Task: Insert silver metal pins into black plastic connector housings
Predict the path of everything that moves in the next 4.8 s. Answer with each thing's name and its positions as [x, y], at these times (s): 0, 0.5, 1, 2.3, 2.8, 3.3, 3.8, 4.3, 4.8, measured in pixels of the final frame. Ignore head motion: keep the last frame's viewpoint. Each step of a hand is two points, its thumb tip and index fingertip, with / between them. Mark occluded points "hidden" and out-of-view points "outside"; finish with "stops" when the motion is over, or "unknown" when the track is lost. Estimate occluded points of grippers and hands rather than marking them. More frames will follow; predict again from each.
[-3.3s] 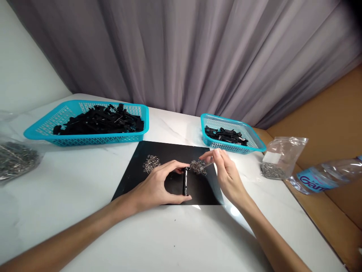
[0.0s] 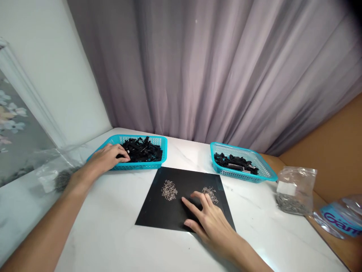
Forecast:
black plastic connector housing: hidden hidden [175, 173] [191, 198] [195, 191] [195, 196] [195, 196] [197, 201] [198, 207]
tiny silver metal pin: hidden hidden hidden [207, 190] [200, 197] [200, 199] [197, 207] [198, 214] hidden
left hand: [127, 159]/[127, 159] [133, 149]/[133, 151] [179, 165]/[183, 162] [199, 198]/[197, 199] [198, 200]/[199, 187] [200, 215]/[199, 181] [197, 211]/[200, 182] [198, 214]/[203, 186] [197, 214]/[205, 196]
right hand: [186, 222]/[181, 200] [192, 212]/[187, 199] [193, 211]/[188, 207] [210, 192]/[208, 192] [201, 198]/[200, 200] [204, 199]/[201, 198] [199, 205]/[199, 209] [202, 212]/[198, 219] [196, 217]/[200, 220]

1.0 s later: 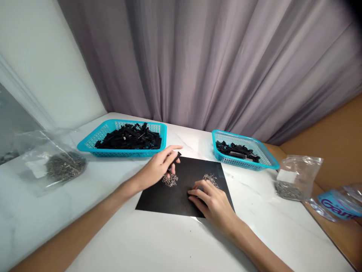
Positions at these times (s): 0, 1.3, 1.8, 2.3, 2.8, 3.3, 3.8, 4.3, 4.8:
black plastic connector housing: [174, 159] [191, 185] [195, 178] [195, 182] [195, 183] [197, 188] [198, 194] [194, 184] [192, 184]
thin white-tipped swab: hidden hidden hidden hidden hidden hidden hidden [218, 186] [205, 192]
tiny silver metal pin: hidden [207, 177] [200, 184] [200, 186] [198, 193] [199, 200] hidden hidden hidden
left hand: [178, 151]/[183, 148] [199, 185]/[197, 185] [198, 186]/[199, 174] [200, 201]/[199, 168] [197, 197]/[201, 169] [198, 200]/[204, 173] [197, 200]/[206, 183] [197, 200]/[197, 171] [194, 194]/[197, 172]
right hand: [193, 197]/[187, 193] [211, 179]/[209, 179] [201, 184]/[200, 186] [204, 185]/[201, 185] [200, 191]/[199, 195] [203, 199]/[199, 205] [196, 203]/[200, 206] [222, 176]/[213, 188] [207, 192]/[200, 196]

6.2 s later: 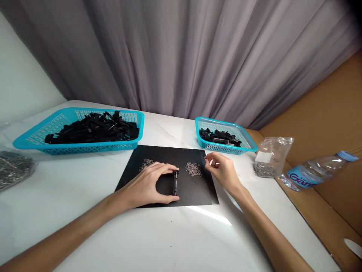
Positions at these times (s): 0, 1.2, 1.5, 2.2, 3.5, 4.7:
right hand: [206, 162]/[205, 161] [187, 173]/[184, 174] [183, 174]/[181, 177] [183, 175]/[179, 178] [183, 171]/[182, 171] [193, 165]/[190, 173]

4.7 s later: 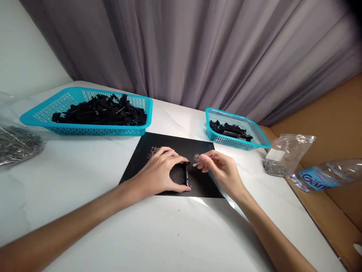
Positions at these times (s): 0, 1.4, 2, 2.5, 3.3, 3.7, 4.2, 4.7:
black plastic connector housing: [187, 174] [238, 132] hidden hidden hidden hidden hidden hidden
black plastic connector housing: hidden hidden hidden [103, 97] [160, 128] [171, 140] [171, 147] [171, 147]
thin white-tipped swab: [200, 162] hidden hidden hidden hidden hidden hidden [187, 168]
left hand: [190, 190]/[189, 164] [137, 119]/[139, 119] [122, 126]/[123, 113] [125, 99]/[123, 101] [159, 131]/[153, 134] [170, 145]/[159, 144] [174, 155]/[177, 138] [175, 162]/[176, 137]
right hand: [204, 154]/[199, 163] [230, 129]/[229, 130] [205, 153]/[202, 155] [175, 174]/[168, 165] [175, 165]/[161, 156] [173, 172]/[165, 171] [175, 170]/[172, 173] [182, 167]/[176, 166]

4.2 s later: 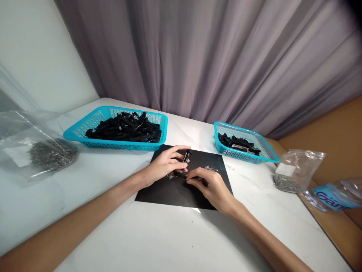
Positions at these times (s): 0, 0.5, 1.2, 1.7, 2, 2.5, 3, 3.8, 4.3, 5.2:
black plastic connector housing: [186, 157] [186, 158] [189, 165] [192, 167] [193, 169] [193, 169] [195, 175] [192, 170] [190, 171] [190, 166]
thin white-tipped swab: hidden [200, 177] [208, 174] [210, 174] [210, 176] [208, 178] [206, 181] [214, 174] [205, 178] hidden
left hand: [190, 165]/[191, 149] [190, 171]/[190, 148] [191, 177]/[194, 155] [192, 180]/[198, 158] [192, 180]/[199, 158] [192, 180]/[199, 158] [192, 184]/[201, 164] [195, 183]/[197, 160] [191, 181]/[194, 162] [191, 176]/[193, 157]
right hand: [189, 179]/[187, 182] [196, 176]/[190, 176] [203, 172]/[197, 173] [202, 173]/[200, 178] [198, 178]/[196, 182] [198, 179]/[197, 182] [197, 189]/[199, 186] [217, 166]/[208, 175] [208, 172]/[201, 179] [224, 166]/[213, 162]

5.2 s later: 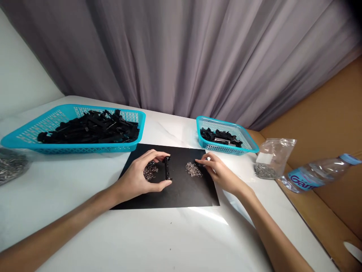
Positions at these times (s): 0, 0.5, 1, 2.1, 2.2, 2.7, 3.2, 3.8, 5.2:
black plastic connector housing: [167, 168] [166, 168] [174, 179] [178, 184] stops
left hand: [169, 179]/[170, 158] [169, 178]/[170, 158] [175, 193]/[178, 168] [177, 198]/[181, 171] [177, 198]/[181, 171] [177, 196]/[180, 170] [177, 195]/[179, 169] [177, 194]/[180, 167] [175, 198]/[180, 172]
right hand: [205, 164]/[194, 161] [205, 164]/[203, 168] [192, 171]/[193, 173] [187, 170]/[185, 171] [186, 170]/[183, 172] [180, 170]/[179, 172] [184, 171]/[178, 172] [184, 176]/[176, 171] [204, 156]/[193, 165]

